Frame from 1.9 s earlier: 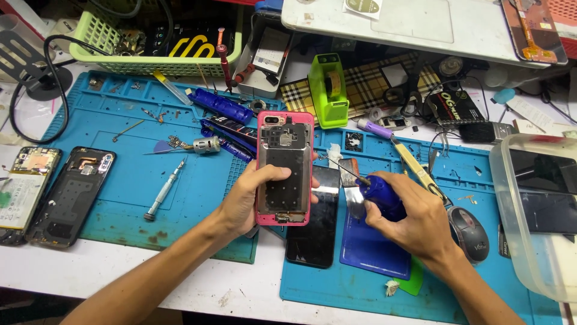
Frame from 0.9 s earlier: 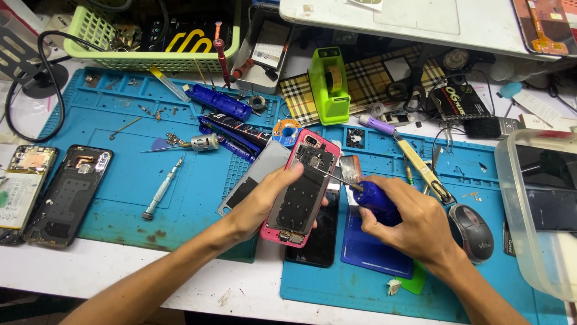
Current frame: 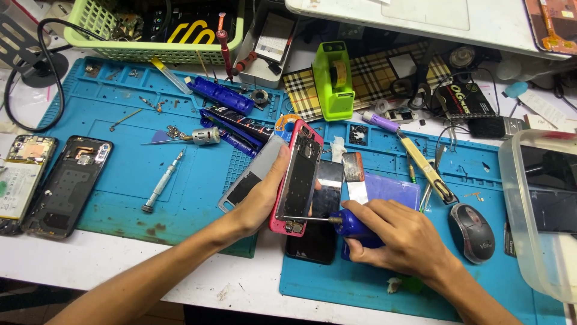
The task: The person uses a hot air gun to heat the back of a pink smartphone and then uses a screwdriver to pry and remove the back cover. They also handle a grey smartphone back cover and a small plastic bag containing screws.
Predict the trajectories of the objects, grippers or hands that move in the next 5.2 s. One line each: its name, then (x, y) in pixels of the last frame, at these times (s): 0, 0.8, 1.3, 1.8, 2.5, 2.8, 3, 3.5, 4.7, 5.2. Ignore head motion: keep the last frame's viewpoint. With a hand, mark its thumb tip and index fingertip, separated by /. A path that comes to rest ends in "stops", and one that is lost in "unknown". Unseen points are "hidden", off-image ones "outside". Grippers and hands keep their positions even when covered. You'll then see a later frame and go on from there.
pink smartphone with exposed internals: (298, 179) (296, 170) (281, 155) (293, 173) (294, 174) (301, 181) (303, 186) (305, 193) (304, 192) (305, 187)
blue rotary tool with metal shaft: (357, 226) (353, 232) (377, 199) (386, 190) (380, 200) (385, 196) (384, 198) (386, 195) (384, 198) (395, 183)
left hand: (284, 148)/(324, 194) (281, 144)/(325, 175) (255, 126)/(309, 140) (279, 144)/(316, 153) (264, 138)/(319, 154) (269, 146)/(324, 151) (279, 149)/(334, 168) (296, 160)/(333, 174) (305, 168)/(324, 149) (296, 154)/(327, 170)
right hand: (350, 235)/(349, 206) (349, 240)/(345, 214) (364, 210)/(366, 178) (370, 193)/(374, 168) (363, 206)/(368, 181) (369, 202)/(372, 177) (369, 207)/(374, 178) (370, 204)/(377, 175) (368, 208)/(376, 178) (376, 185)/(387, 162)

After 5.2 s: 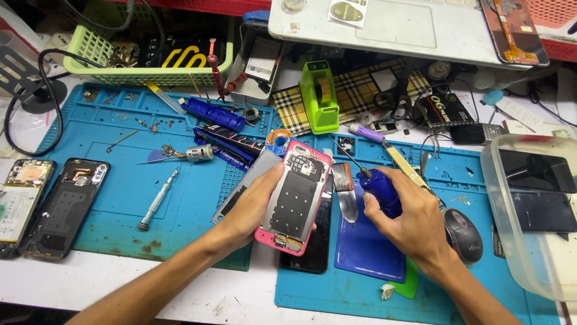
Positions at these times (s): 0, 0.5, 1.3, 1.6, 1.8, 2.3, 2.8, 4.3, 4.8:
pink smartphone with exposed internals: (294, 199) (310, 209) (310, 219) stops
blue rotary tool with metal shaft: (380, 190) (375, 194) (359, 208) (358, 211) (356, 212) (357, 213) (383, 182) (379, 187) (379, 200)
left hand: (283, 167)/(315, 181) (301, 197)/(293, 162) (296, 186)/(302, 184) (288, 187)/(294, 185) (282, 187)/(294, 185) (275, 182)/(273, 195) (290, 169)/(289, 171) unknown
right hand: (362, 193)/(372, 171) (358, 198)/(367, 175) (345, 219)/(348, 191) (345, 221)/(345, 194) (341, 223)/(341, 196) (342, 223)/(343, 196) (366, 187)/(378, 170) (368, 187)/(386, 172) (431, 155)/(434, 149)

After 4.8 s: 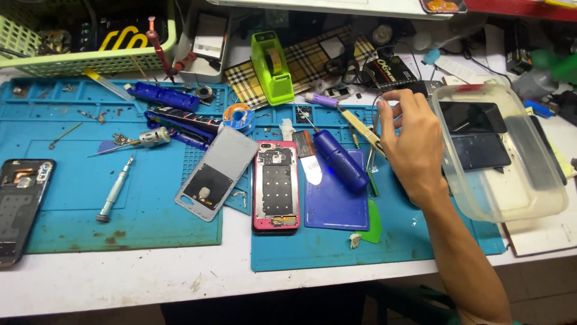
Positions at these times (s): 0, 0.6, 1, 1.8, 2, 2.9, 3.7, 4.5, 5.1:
clear plastic tub holding phone screens: (494, 151) (494, 151) (494, 151) (516, 133) outside (506, 159) (525, 156) (549, 148) (549, 148)
right hand: (382, 103)/(385, 99) (378, 108)/(379, 109) (481, 161)/(480, 153) outside outside outside/(558, 194) outside/(575, 195) (545, 138)/(541, 132) (298, 128)/(290, 124)

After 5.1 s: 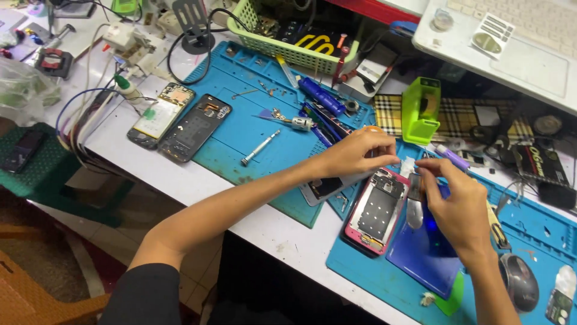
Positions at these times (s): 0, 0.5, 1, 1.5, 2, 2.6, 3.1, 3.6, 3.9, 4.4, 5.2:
crumpled clear plastic bag: (24, 90) (24, 90) (24, 90) (24, 90) (24, 90) (64, 106) (65, 103) (65, 100) (63, 100) (62, 95) (32, 44)
black-handled scissors: hidden hidden hidden hidden hidden (14, 61) (42, 65) (39, 54) (23, 42) (32, 45) outside
left hand: (400, 161)/(383, 164) (393, 166)/(395, 165) (394, 166)/(399, 163) (279, 134)/(281, 132) (70, 60)/(71, 50) (33, 83)/(44, 67) (46, 77)/(44, 65) (50, 78)/(45, 66) (49, 75)/(45, 63) (51, 75)/(47, 62) (16, 23)/(15, 14)
right hand: (424, 173)/(417, 165) (417, 178)/(413, 171) (397, 179)/(395, 171) (299, 142)/(293, 133) (102, 66)/(99, 60) (48, 54)/(41, 47) (62, 49)/(52, 43) (73, 52)/(67, 48) (65, 44)/(54, 36) (61, 46)/(70, 47) outside/(58, 2)

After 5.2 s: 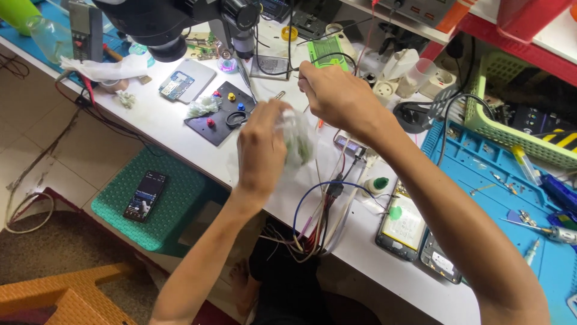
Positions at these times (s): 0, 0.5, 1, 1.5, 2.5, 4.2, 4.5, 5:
crumpled clear plastic bag: (290, 142) (280, 101) (256, 113) (256, 113) hidden hidden hidden hidden
slim metal hand tool: hidden hidden (349, 132) (558, 240) outside outside outside outside
left hand: (278, 119)/(290, 113) (277, 104)/(278, 90) (338, 128)/(345, 109) (526, 233)/(518, 233) outside outside outside outside
right hand: (307, 83)/(307, 87) (327, 100)/(324, 102) (362, 143)/(355, 141) (574, 255)/(569, 239) outside outside outside outside

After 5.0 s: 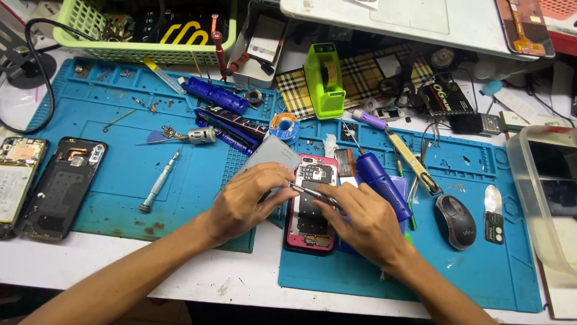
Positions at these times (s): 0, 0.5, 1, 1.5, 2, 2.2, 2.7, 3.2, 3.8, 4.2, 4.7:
blue rotary tool with metal shaft: (381, 184) (381, 184) (381, 184) (381, 184) (381, 184) (377, 172) hidden hidden hidden hidden hidden
slim metal hand tool: (314, 194) (313, 198) (318, 197) (373, 149) (382, 148) (379, 150) (384, 143) (322, 144) (321, 148) stops
left hand: (297, 193)/(294, 183) (298, 196)/(299, 187) (296, 193)/(304, 189) (304, 170)/(306, 167) (317, 142)/(315, 140) (309, 160)/(311, 156) (299, 147)/(301, 146) (295, 144)/(299, 142) (301, 147)/(304, 146) stops
right hand: (315, 202)/(314, 189) (320, 208)/(317, 198) (321, 206)/(321, 193) (376, 166)/(378, 171) (364, 176)/(389, 173) (367, 181)/(388, 175) (384, 155)/(391, 160) (338, 151)/(334, 145) (336, 157)/(334, 150) stops

